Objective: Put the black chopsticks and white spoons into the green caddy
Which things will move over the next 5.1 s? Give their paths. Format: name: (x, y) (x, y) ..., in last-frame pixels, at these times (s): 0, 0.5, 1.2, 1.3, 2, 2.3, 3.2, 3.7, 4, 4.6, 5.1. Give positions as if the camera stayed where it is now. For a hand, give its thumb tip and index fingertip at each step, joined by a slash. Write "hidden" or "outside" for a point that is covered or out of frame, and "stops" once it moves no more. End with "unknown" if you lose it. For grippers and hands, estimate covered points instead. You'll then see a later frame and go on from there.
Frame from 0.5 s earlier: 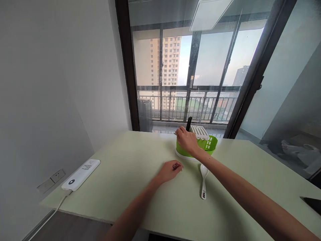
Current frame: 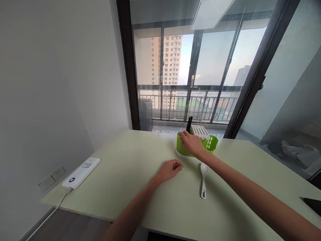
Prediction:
white plastic spoon: (204, 179) (204, 179) (202, 183) (202, 187) (187, 123) (183, 133) (179, 135) stops
green utensil caddy: (197, 147) (197, 147) (197, 147) (197, 147) (197, 147) (197, 147) (197, 147) (197, 147) (197, 147) (195, 147) (204, 146)
right hand: (185, 139)/(181, 136) (199, 145)/(196, 142) (197, 170)/(201, 171) (194, 170)/(199, 174) (196, 115)/(198, 116) (185, 125)/(187, 125) (178, 124)/(183, 128) (193, 127)/(192, 127) (198, 137)/(195, 137) (199, 140)/(196, 133) (211, 137)/(209, 132)

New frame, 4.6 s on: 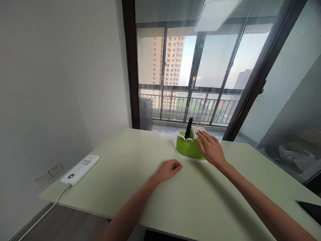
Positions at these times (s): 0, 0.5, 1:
green utensil caddy: (194, 148) (203, 147) (218, 147)
right hand: (198, 141)/(196, 134) (211, 139)/(208, 134) (230, 138)/(227, 134)

